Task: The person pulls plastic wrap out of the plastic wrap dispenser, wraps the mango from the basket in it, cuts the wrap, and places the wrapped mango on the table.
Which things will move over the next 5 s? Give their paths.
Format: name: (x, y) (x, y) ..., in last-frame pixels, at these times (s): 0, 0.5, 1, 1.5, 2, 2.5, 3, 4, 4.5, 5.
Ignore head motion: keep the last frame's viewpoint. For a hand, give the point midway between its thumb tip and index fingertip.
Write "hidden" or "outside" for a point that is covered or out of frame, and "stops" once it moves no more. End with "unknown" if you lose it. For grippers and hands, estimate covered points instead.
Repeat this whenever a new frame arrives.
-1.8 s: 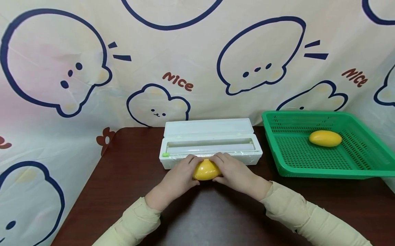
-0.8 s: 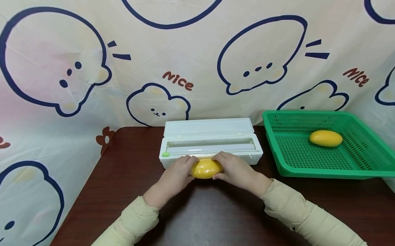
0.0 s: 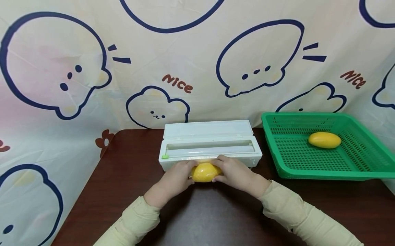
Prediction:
left hand: (192, 174) (193, 175) (194, 177) (203, 179) (201, 175) (199, 172) (196, 170) stops

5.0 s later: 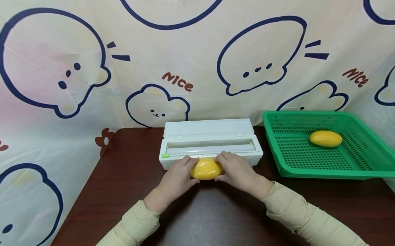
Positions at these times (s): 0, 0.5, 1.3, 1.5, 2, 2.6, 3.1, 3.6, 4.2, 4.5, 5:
yellow mango: (206, 169) (207, 170) (207, 171) (207, 172) (207, 173) (207, 174) (208, 177) (209, 179) (210, 175) (208, 172) (207, 168)
clear plastic wrap sheet: (207, 161) (208, 162) (208, 163) (207, 163) (207, 164) (207, 165) (209, 167) (209, 169) (210, 169) (209, 165) (207, 162)
left hand: (195, 171) (195, 174) (196, 174) (196, 174) (197, 175) (197, 177) (199, 180) (198, 180) (205, 175) (201, 174) (195, 170)

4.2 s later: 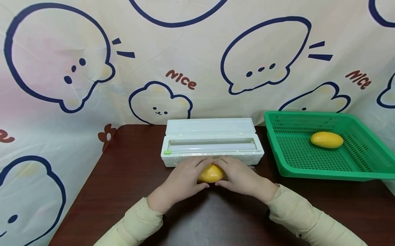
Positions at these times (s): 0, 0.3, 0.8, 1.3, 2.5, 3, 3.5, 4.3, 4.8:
yellow mango: (211, 173) (209, 170) (208, 166) (210, 166) (209, 163) (209, 163) (209, 164) stops
clear plastic wrap sheet: (211, 167) (210, 163) stops
left hand: (206, 172) (202, 171) (197, 167) (201, 166) (197, 164) (197, 165) (197, 166) stops
right hand: (209, 172) (207, 168) (208, 170) (209, 165) (211, 164) (212, 164) (211, 165) stops

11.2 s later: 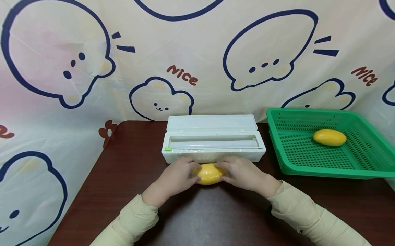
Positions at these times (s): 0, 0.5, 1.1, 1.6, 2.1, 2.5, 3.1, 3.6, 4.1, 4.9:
clear plastic wrap sheet: (210, 166) (209, 168) (187, 174) stops
small green slide cutter: (168, 149) (168, 149) (168, 149) (168, 148) (166, 149) (166, 149) (169, 149) (184, 148) (208, 147) (225, 146)
left hand: (197, 174) (196, 174) (168, 146) (171, 152) stops
right hand: (214, 172) (213, 173) (195, 154) (168, 148) (169, 151) (168, 149) (171, 149) (186, 148) (208, 149) (225, 148)

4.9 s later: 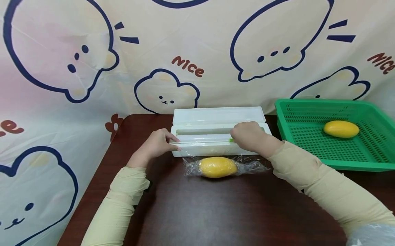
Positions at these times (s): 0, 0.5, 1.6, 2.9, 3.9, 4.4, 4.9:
small green slide cutter: (232, 140) (249, 140) (270, 139) hidden hidden hidden (271, 140)
left hand: (174, 146) (175, 146) (175, 146) (174, 141) (198, 153) (202, 157) (199, 160)
right hand: (232, 141) (249, 141) (271, 140) (248, 145) (242, 151) (242, 155) (243, 157)

